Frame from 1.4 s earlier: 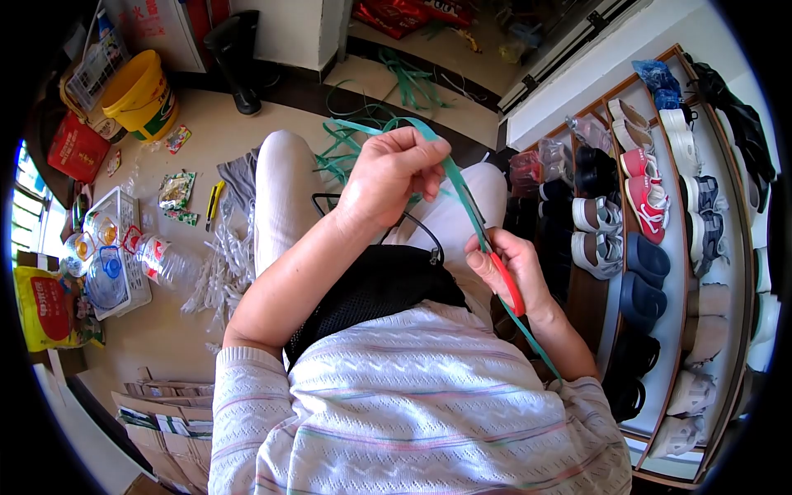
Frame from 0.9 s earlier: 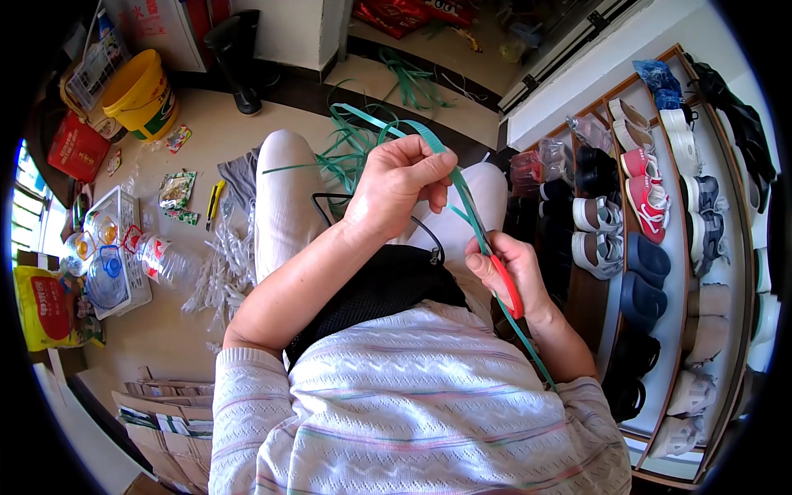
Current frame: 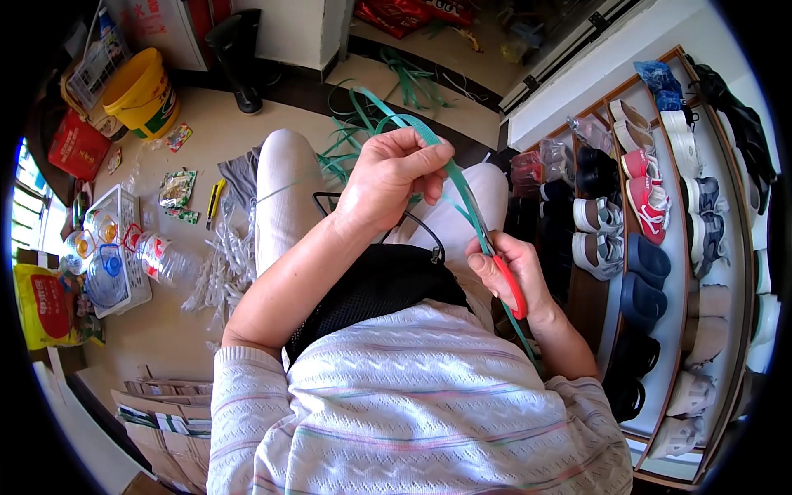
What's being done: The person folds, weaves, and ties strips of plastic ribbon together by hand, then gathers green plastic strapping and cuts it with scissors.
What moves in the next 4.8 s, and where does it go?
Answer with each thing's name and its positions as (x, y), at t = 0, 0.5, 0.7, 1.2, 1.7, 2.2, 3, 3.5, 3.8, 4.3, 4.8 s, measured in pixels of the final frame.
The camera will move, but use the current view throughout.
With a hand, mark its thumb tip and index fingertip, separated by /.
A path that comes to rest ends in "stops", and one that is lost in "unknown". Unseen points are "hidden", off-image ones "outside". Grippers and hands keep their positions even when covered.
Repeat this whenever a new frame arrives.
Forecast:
green plastic strap: (452, 170) (456, 181) (451, 172) (451, 178) (456, 187) (447, 173) (452, 184) (445, 169) (448, 176) stops
left hand: (445, 148)/(443, 154) (454, 165)/(453, 169) (443, 150)/(446, 156) (449, 156)/(442, 170) (453, 167)/(453, 174) (437, 149)/(434, 159) (450, 166)/(445, 176) (436, 143)/(431, 156) (440, 156)/(436, 163) (448, 160)/(442, 173) (439, 153)/(442, 162)

